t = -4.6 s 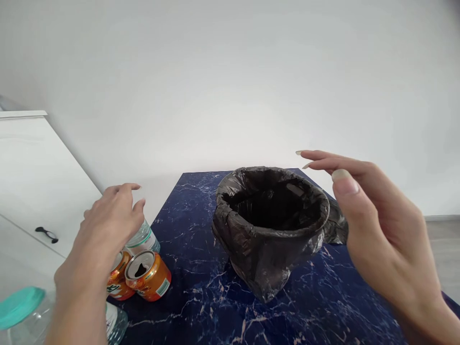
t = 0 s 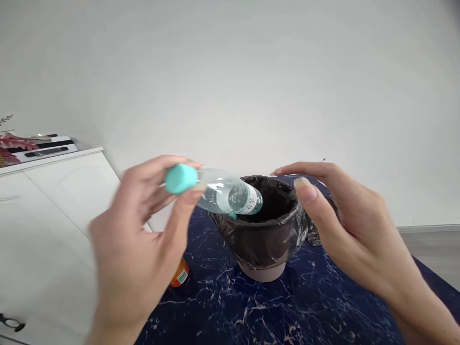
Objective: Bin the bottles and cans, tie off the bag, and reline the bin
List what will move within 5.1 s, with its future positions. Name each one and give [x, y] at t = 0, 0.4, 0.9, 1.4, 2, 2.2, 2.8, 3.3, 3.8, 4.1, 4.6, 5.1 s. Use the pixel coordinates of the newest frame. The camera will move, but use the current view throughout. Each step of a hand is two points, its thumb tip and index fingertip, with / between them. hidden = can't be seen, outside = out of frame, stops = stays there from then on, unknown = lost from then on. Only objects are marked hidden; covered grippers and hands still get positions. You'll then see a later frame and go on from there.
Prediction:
clear plastic bottle with teal cap: [219, 192] [258, 207] hidden hidden hidden hidden hidden hidden hidden hidden hidden hidden
orange soda can: hidden [162, 263] [162, 263] [153, 270] [154, 270] [146, 261] [225, 183] [239, 203] stops
orange soda can: [179, 273] [179, 273] [179, 273] [179, 273] [179, 273] [179, 273] [179, 273] [179, 273] [176, 254] [186, 198] [258, 194] [258, 208]
left hand: [206, 190]/[194, 166] [260, 201]/[258, 194] [177, 207]/[176, 200] [155, 251]/[153, 244] [154, 260]/[157, 248] [144, 252]/[147, 239] [214, 184]/[213, 161] [203, 210]/[201, 201] [182, 248]/[176, 231] [196, 202]/[171, 177] [265, 184]/[246, 157] [209, 170]/[210, 165]
right hand: [297, 187]/[280, 176] [306, 182]/[285, 173] [293, 186]/[278, 178] [275, 198]/[269, 185] [274, 200]/[267, 188] [275, 198]/[268, 187] [280, 195]/[272, 181] [284, 191]/[275, 179] [277, 197]/[270, 184] [278, 197]/[271, 183] [288, 185]/[279, 174] [287, 174]/[284, 170]

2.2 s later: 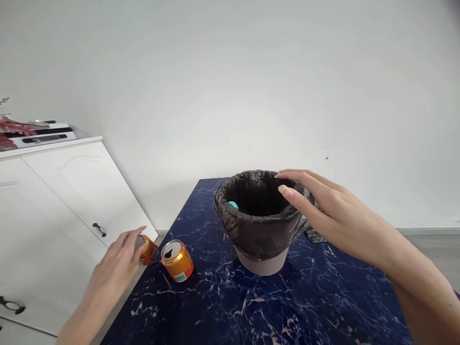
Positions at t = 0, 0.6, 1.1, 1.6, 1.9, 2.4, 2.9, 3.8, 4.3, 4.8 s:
orange soda can: [146, 250] [230, 173] [242, 196] stops
orange soda can: [178, 262] [178, 262] [178, 262] [176, 245] [190, 186] [262, 186] [261, 201] stops
black trash bag: [259, 215] [259, 215] [259, 215] [259, 215] [259, 215] [259, 215] [259, 215] [259, 215] [257, 203] [259, 196]
left hand: [144, 241]/[147, 229] [220, 173]/[219, 149] [206, 201]/[203, 193] [182, 239]/[176, 222] [201, 191]/[174, 164] [271, 176]/[253, 148] [213, 160]/[214, 156] [211, 173]/[224, 185] [222, 177]/[215, 165] [221, 169]/[207, 163]
right hand: [284, 190]/[274, 179] [289, 186]/[279, 173] [294, 182]/[283, 171] [286, 189]/[277, 176] [287, 188]/[278, 176] [298, 176]/[286, 166] [294, 166]/[290, 164] [305, 169]/[292, 181] [304, 168]/[310, 159] [323, 158]/[331, 153]

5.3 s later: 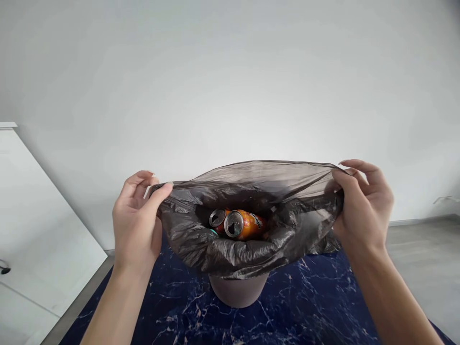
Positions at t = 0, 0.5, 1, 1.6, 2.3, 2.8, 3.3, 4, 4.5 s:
black trash bag: [248, 222] [247, 230] [243, 232] [245, 200] [242, 209] [242, 204] [242, 208] [237, 210] [251, 218]
left hand: [179, 184]/[155, 179] [165, 189]/[152, 187] [189, 207]/[190, 177] [166, 173]/[181, 167] [161, 177]/[175, 175] [180, 206]/[203, 192] [201, 182]/[207, 184] [189, 159]/[205, 162] [235, 196]/[235, 210]
right hand: [332, 170]/[343, 167] [351, 181]/[340, 185] unknown

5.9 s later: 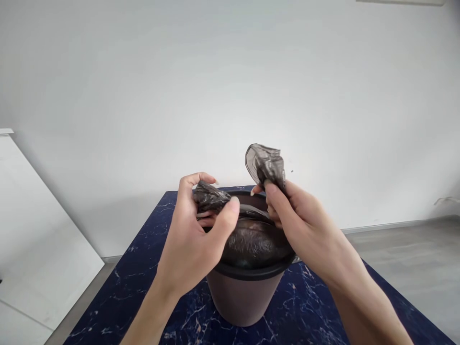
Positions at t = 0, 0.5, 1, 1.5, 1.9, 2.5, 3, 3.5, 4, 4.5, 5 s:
black trash bag: [248, 230] [241, 230] [260, 252] [253, 239] [260, 242] [249, 255] [254, 251] [245, 256] [237, 252] [236, 248] [242, 247]
left hand: [237, 197]/[220, 188] [226, 215]/[244, 223] [272, 275]/[300, 260] [264, 265]/[218, 172] [240, 247]/[248, 246] [228, 241]/[236, 260] [233, 238]/[238, 246] [240, 206]/[237, 246] [229, 208]/[224, 220] [201, 197]/[194, 205] [195, 189]/[190, 199]
right hand: [261, 183]/[261, 203] [216, 262]/[232, 201] [229, 246]/[226, 242] [266, 194]/[257, 184] [263, 205]/[249, 205] [249, 230]/[255, 275] [279, 222]/[272, 225] [268, 227]/[258, 244] [272, 230]/[257, 242] [275, 215]/[278, 223] [282, 212]/[298, 222]

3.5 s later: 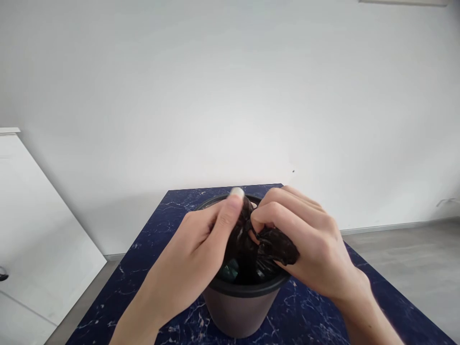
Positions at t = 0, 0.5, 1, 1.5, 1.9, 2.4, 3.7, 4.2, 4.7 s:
black trash bag: [249, 251] [241, 247] [239, 244] [246, 243] [242, 250] [233, 254] hidden hidden [377, 303]
left hand: [247, 201]/[243, 240] [235, 204]/[229, 216] [206, 194]/[199, 201] [201, 186]/[195, 196] [216, 193]/[208, 204] [209, 203]/[206, 207] [195, 230]/[204, 227] [207, 225]/[212, 224] [208, 219]/[212, 228]
right hand: [273, 223]/[264, 238] [276, 225]/[262, 236] [279, 212]/[281, 220] [285, 209]/[300, 219] [277, 214]/[277, 203] [236, 239]/[230, 243] unknown

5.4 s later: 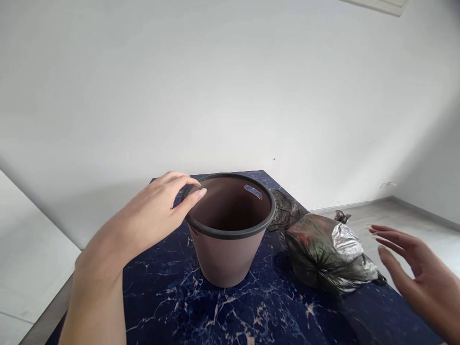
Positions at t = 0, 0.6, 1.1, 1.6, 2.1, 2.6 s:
mauve plastic waste bin: [229, 230] [226, 225] [221, 212] [223, 207] [206, 205] [203, 206]
left hand: [205, 192]/[202, 190] [244, 241]/[247, 226] [237, 215]/[238, 215] [243, 206]/[239, 207] [225, 198]/[222, 201] [231, 191]/[231, 177]
right hand: [377, 249]/[375, 233] [248, 281]/[242, 291] [240, 270]/[232, 277] [244, 259]/[240, 268] [244, 214]/[240, 207] [237, 209]/[243, 202]

